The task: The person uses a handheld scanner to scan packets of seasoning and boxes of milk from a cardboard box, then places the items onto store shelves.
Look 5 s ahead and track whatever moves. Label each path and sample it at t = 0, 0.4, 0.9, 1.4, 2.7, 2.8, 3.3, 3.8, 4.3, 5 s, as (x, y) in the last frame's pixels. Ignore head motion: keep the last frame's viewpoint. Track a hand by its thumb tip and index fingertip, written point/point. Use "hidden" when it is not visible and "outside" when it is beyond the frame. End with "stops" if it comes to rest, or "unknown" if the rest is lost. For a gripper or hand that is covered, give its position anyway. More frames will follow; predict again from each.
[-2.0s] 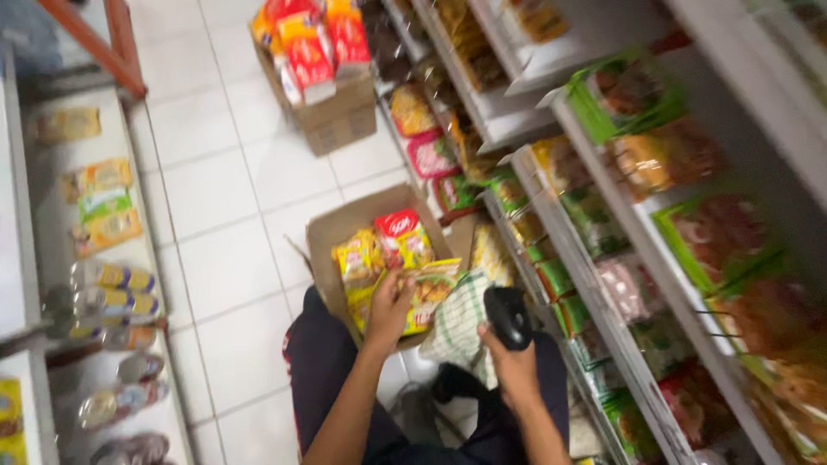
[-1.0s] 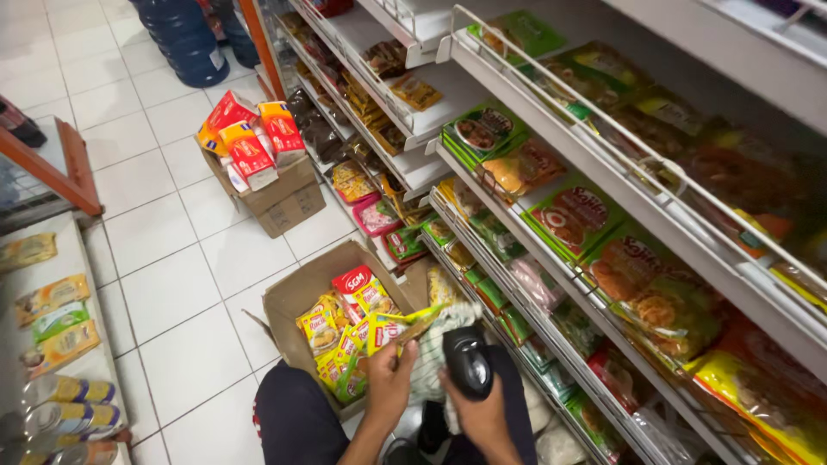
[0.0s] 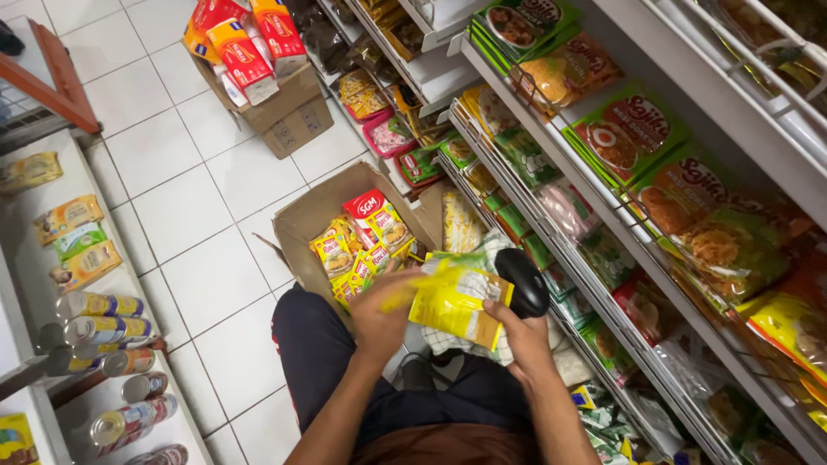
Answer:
black handheld barcode scanner: (522, 282) (571, 285) (549, 293) (509, 302) (468, 292) (474, 287) (494, 284) (526, 296) (550, 295) (543, 288)
green-checked white cloth: (468, 329) (515, 306) (529, 278) (474, 290) (444, 276) stops
yellow-green Racik soup seasoning packet: (426, 278) (378, 273) (416, 316) (410, 286) (392, 299) (393, 298) (422, 299) (426, 296) (420, 316) (475, 315)
yellow-brown Racik chicken seasoning packet: (460, 306) (501, 281) (478, 290) (427, 259) hidden hidden (417, 267) (457, 271) (487, 276) (509, 343)
left hand: (408, 285)/(409, 273) (357, 262)/(355, 244) (432, 295)/(439, 289) (390, 291)/(397, 280) (365, 299)/(383, 293) (365, 297)/(382, 289) (386, 293)/(403, 284) (399, 292)/(402, 277) (398, 328)/(407, 322) (462, 365)/(459, 341)
right hand: (487, 304)/(500, 271) (528, 296)/(538, 273) (501, 308)/(530, 272) (478, 315)/(486, 309) (452, 297)/(461, 296) (456, 290)/(467, 289) (464, 301)/(474, 287) (487, 307)/(506, 284) (525, 297)/(510, 284) (516, 308)/(500, 300)

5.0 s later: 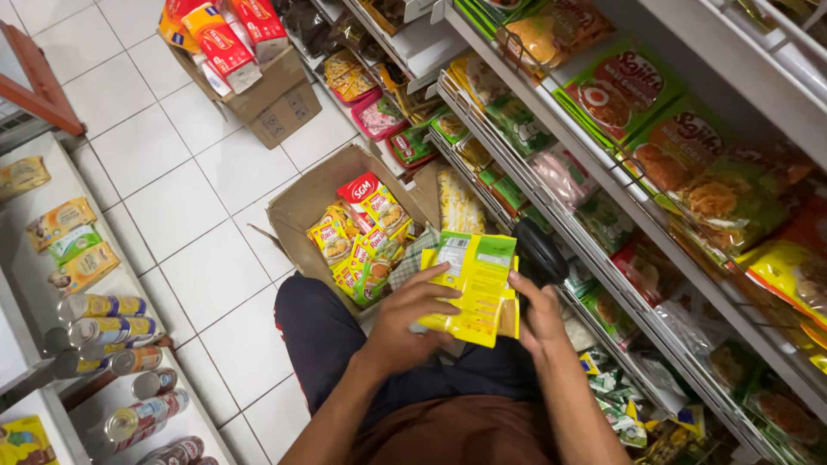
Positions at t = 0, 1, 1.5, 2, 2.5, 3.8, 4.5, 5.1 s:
black handheld barcode scanner: (539, 253) (501, 238) (482, 281) (481, 280) (512, 265) (501, 276) (534, 270) (626, 274)
yellow-green Racik soup seasoning packet: (470, 284) (438, 269) (428, 228) (431, 226) (434, 227) (447, 254) (482, 301) (485, 246)
yellow-brown Racik chicken seasoning packet: (505, 310) (467, 307) (437, 250) (440, 255) (444, 262) (465, 222) (477, 280) (534, 268)
left hand: (457, 333)/(454, 309) (449, 289)/(447, 271) (426, 262)/(418, 251) (427, 263)/(422, 253) (427, 267)/(426, 261) (434, 263)/(418, 246) (444, 296)/(449, 284) (482, 263)/(509, 255)
right hand: (512, 275)/(496, 269) (483, 271)/(490, 240) (463, 300)/(459, 296) (461, 299)/(457, 292) (477, 278)/(486, 262) (473, 292)/(475, 283) (539, 273)/(506, 272) (565, 290)/(590, 265)

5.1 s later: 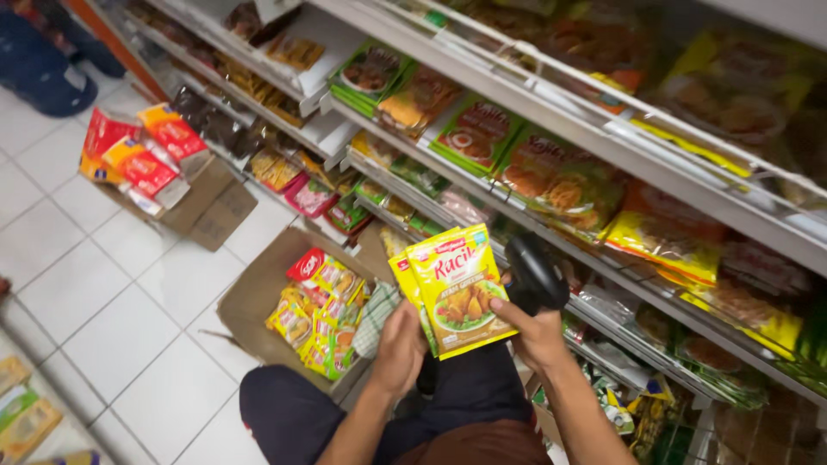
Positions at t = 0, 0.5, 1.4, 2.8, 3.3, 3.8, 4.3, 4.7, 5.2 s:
black handheld barcode scanner: (535, 274) (585, 325) outside outside outside outside outside outside outside
yellow-green Racik soup seasoning packet: (412, 284) (470, 253) (587, 397) (762, 399) (715, 386) (750, 348) outside outside outside
yellow-brown Racik chicken seasoning packet: (460, 291) (511, 303) (767, 358) outside outside outside stops
left hand: (413, 300)/(436, 286) (460, 295)/(478, 281) (573, 365)/(589, 312) outside outside (730, 237)/(748, 211) (824, 399)/outside outside outside
right hand: (492, 302)/(506, 274) (540, 326)/(551, 304) (775, 397)/(808, 382) outside outside outside (821, 435)/outside outside outside

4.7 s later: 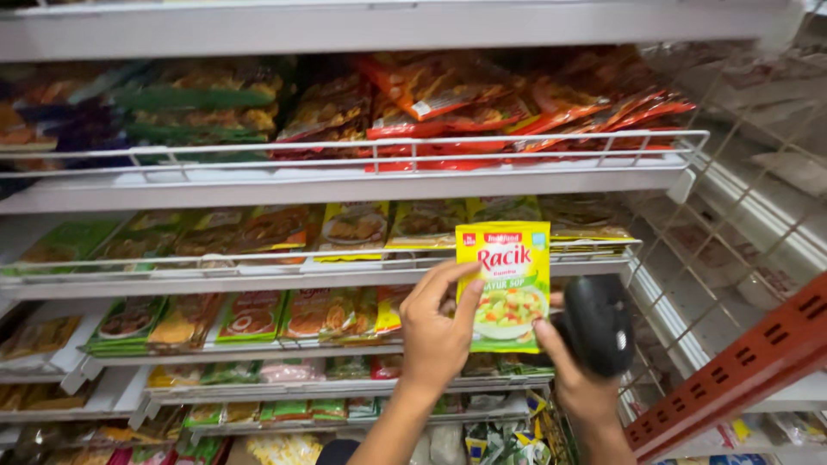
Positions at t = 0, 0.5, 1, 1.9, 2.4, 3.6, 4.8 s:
black handheld barcode scanner: (597, 325) (622, 248) (569, 272) outside outside outside outside
yellow-green Racik soup seasoning packet: (504, 287) (529, 222) (520, 223) hidden hidden hidden hidden
left hand: (482, 282)/(476, 264) (514, 262)/(522, 248) (514, 277)/(514, 250) outside outside outside outside
right hand: (538, 325)/(556, 298) (570, 258)/(591, 231) (533, 276)/(552, 259) outside outside outside outside

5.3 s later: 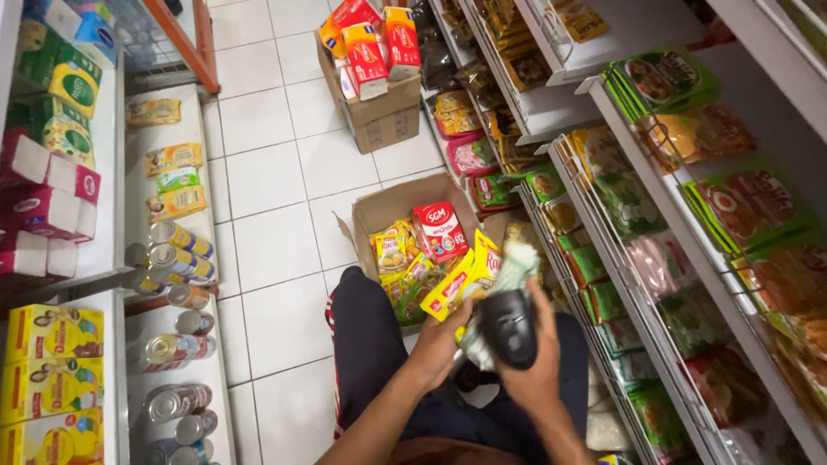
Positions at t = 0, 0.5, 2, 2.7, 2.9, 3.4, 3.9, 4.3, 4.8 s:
black handheld barcode scanner: (508, 329) (550, 312) (506, 308) (518, 316) (504, 315) (484, 315) (504, 310) (515, 321) (513, 318)
green-checked white cloth: (507, 284) (491, 354) (506, 287) (489, 326) (482, 329) (489, 297) stops
bunch of yellow Racik seasoning packets: (463, 279) (482, 291) (455, 280) (428, 305) (423, 311) (429, 319) (441, 317) (457, 314) (458, 309)
left hand: (466, 302)/(474, 285) (470, 308)/(465, 290) (463, 305)/(470, 319) (413, 303)/(425, 301) (410, 309)/(423, 309) (414, 318)/(426, 318) (423, 318)/(437, 315) (455, 323)/(440, 306) (454, 318)/(462, 306)
right hand: (496, 332)/(509, 304) (509, 321)/(521, 296) (478, 328)/(487, 321) (501, 325)/(502, 316) (489, 328)/(492, 323) (474, 328)/(489, 314) (489, 319)/(490, 318) (481, 340)/(495, 322) (487, 333)/(496, 316)

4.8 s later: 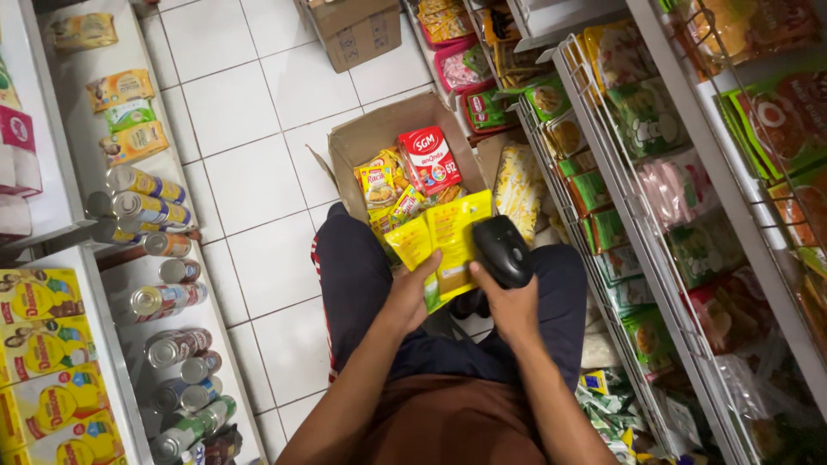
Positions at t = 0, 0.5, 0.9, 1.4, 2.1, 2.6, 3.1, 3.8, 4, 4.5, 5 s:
black handheld barcode scanner: (501, 252) (513, 246) (491, 279) (514, 252) (533, 242) (484, 281) (471, 289) (576, 277) (589, 276) (639, 314) outside
bunch of yellow Racik seasoning packets: (442, 245) (438, 246) (416, 232) (434, 245) (458, 235) (408, 215) (411, 220) (514, 241) (523, 251) (560, 259) (775, 350)
left hand: (438, 254)/(447, 240) (444, 259)/(445, 244) (421, 245)/(423, 232) (436, 258)/(439, 242) (432, 239)/(446, 230) (399, 225)/(410, 218) (403, 229)/(414, 221) (483, 268)/(479, 232) (486, 255)/(487, 242) (536, 240)/(539, 255) (722, 359)/(715, 328)
right hand: (473, 269)/(483, 250) (482, 259)/(489, 253) (481, 304)/(486, 285) (482, 275)/(492, 259) (493, 262)/(510, 230) (474, 309)/(483, 291) (461, 313)/(468, 294) (532, 278)/(547, 253) (553, 282)/(534, 269) (577, 314)/(601, 302) (738, 432)/(782, 440)

